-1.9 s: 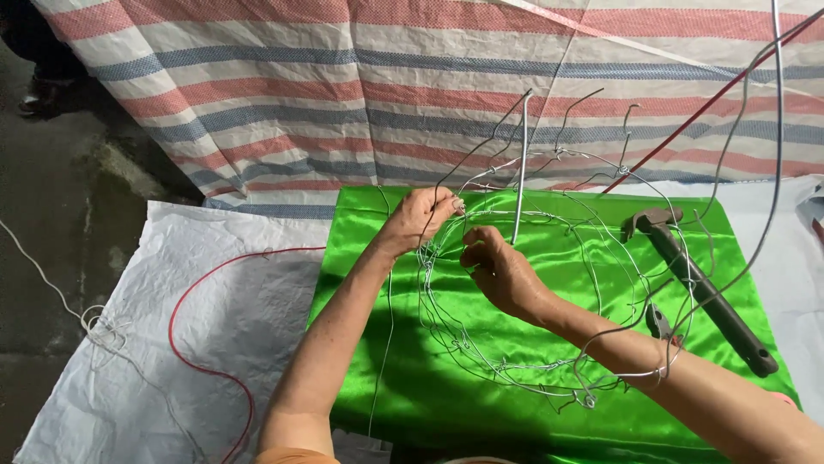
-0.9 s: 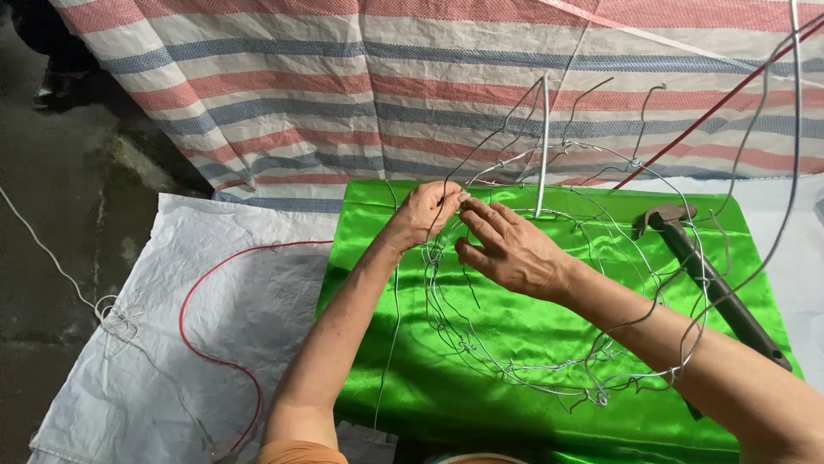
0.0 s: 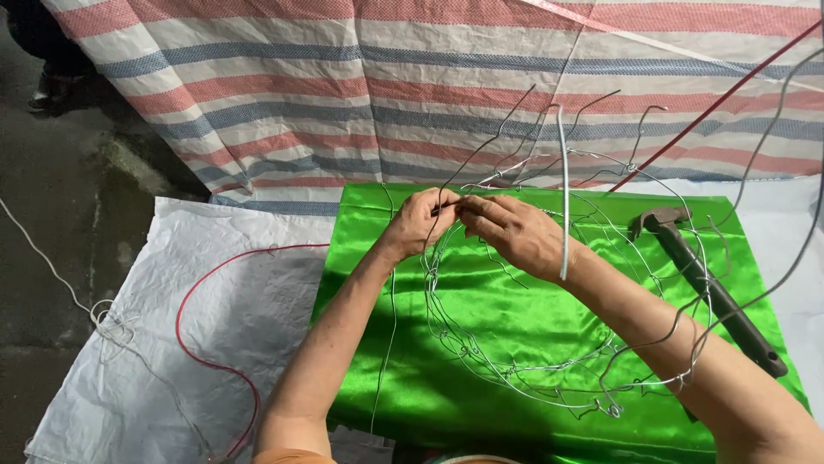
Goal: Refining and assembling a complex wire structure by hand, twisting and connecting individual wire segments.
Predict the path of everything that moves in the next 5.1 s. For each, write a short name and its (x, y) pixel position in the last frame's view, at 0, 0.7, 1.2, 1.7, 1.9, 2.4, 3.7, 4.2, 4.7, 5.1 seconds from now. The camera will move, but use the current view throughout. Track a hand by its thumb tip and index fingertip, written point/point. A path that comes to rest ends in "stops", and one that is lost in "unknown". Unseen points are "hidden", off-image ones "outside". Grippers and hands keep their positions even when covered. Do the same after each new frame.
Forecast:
round silver wire frame: (568, 277) (570, 277) (571, 277) (577, 282) (579, 283) (580, 291) (586, 294) (584, 300) (585, 287) (592, 290)
left hand: (460, 208)/(461, 213) (463, 210)/(462, 212) (464, 212)/(461, 210) (465, 215)/(467, 223) (471, 211)/(474, 224) (469, 224)/(477, 232) (437, 229)/(446, 224) (438, 203)/(450, 200) (458, 206)/(465, 198) (461, 202)/(470, 193)
right hand: (476, 221)/(461, 214) (462, 215)/(471, 217) (479, 183)/(476, 196) (476, 185)/(471, 186) (490, 175)/(475, 177) (498, 180)/(490, 189) (471, 195)/(469, 192) (467, 223)/(463, 219) (472, 215)/(471, 213) (481, 224)/(480, 205)

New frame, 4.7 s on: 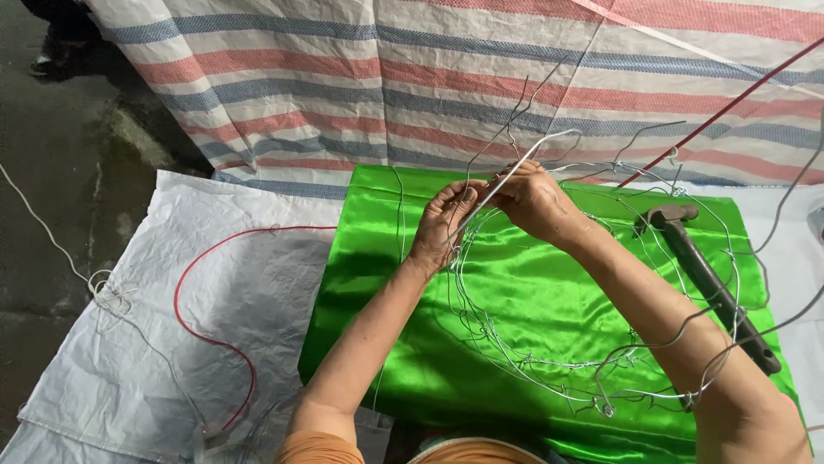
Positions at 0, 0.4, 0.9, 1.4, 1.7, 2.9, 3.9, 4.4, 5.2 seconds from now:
left hand: (471, 192)/(477, 183) (475, 187)/(484, 178) (478, 188)/(482, 187) (495, 213)/(494, 190) (495, 207)/(492, 194) (490, 201)/(489, 192) (499, 205)/(496, 193) (490, 208)/(485, 188) (490, 203)/(485, 187)
right hand: (485, 200)/(484, 198) (492, 211)/(494, 191) (487, 192)/(506, 180) (488, 196)/(504, 186) (488, 195)/(502, 188) (513, 204)/(518, 175) (506, 221)/(498, 173) (500, 222)/(496, 176) (511, 213)/(500, 171)

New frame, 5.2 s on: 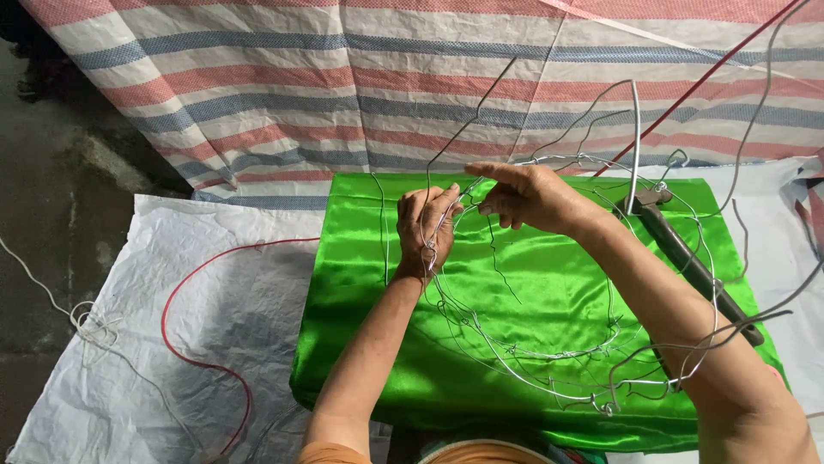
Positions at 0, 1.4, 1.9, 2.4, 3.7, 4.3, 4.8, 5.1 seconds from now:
round silver wire frame: (573, 276) (568, 282) (567, 280) (575, 283) (586, 283) (589, 282) (591, 286) (586, 289)
left hand: (465, 203)/(459, 187) (458, 195)/(456, 192) (460, 200)/(458, 197) (453, 218)/(460, 209) (470, 213)/(465, 208) (459, 213)/(462, 212) (461, 205)/(461, 204) (463, 205)/(461, 201)
right hand: (487, 210)/(472, 170) (468, 191)/(480, 189) (473, 199)/(484, 188) (440, 175)/(460, 193) (442, 176)/(456, 190) (431, 178)/(429, 160) (455, 172)/(458, 187) (484, 195)/(478, 207)

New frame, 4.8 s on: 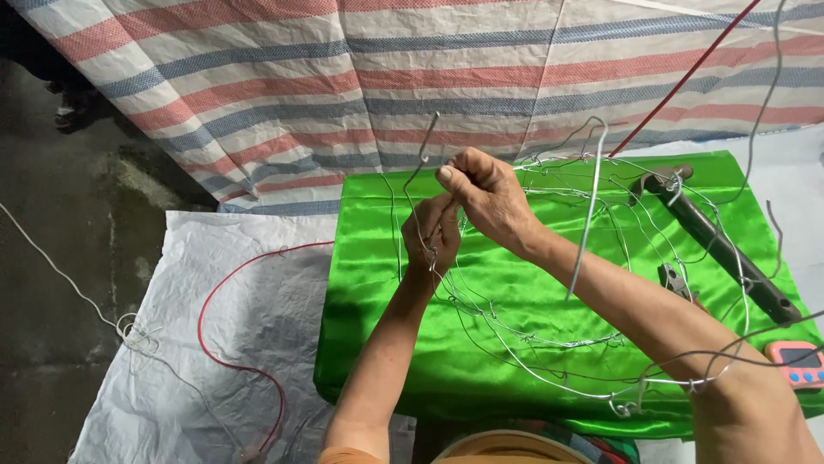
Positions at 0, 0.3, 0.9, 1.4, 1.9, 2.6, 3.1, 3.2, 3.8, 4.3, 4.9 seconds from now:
round silver wire frame: (590, 272) (585, 275) (580, 258) (579, 258) (579, 256) (589, 258) (586, 250) (590, 252) (596, 251) stops
left hand: (454, 200)/(454, 199) (457, 200)/(454, 195) (455, 201)/(455, 190) (452, 201)/(450, 193) (453, 196)/(454, 188) (456, 203)/(456, 194) (458, 202)/(453, 191) (458, 202)/(454, 191) (466, 209)/(462, 197) (468, 201)/(463, 193) (471, 201)/(470, 195)
right hand: (441, 168)/(446, 183) (471, 189)/(467, 201) (501, 170)/(469, 166) (508, 162)/(486, 185) (517, 170)/(496, 191) (512, 161)/(503, 167) (502, 193)/(502, 184) (517, 207)/(517, 198) (491, 169)/(496, 168) (496, 193)/(486, 195) (484, 170)/(487, 182)

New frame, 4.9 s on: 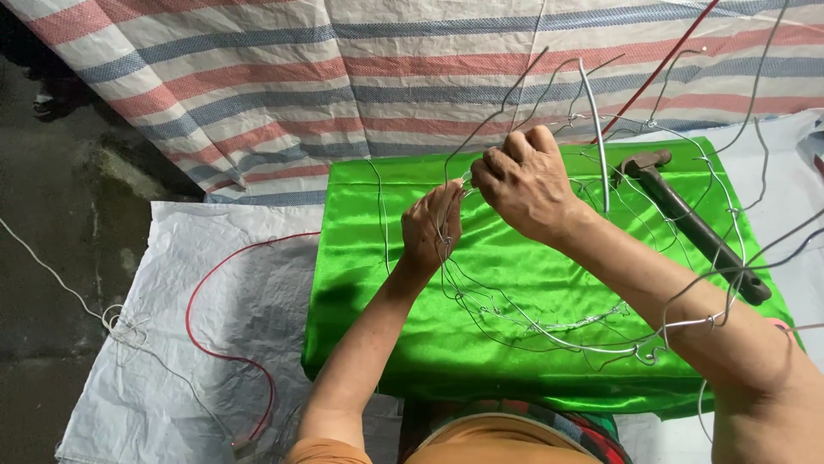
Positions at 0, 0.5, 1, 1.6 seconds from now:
left hand: (466, 192)/(465, 186) (467, 195)/(464, 184) (465, 194)/(462, 180) (461, 206)/(437, 182)
right hand: (479, 160)/(482, 172) (488, 171)/(492, 144) (520, 173)/(526, 174) (514, 209)/(524, 177)

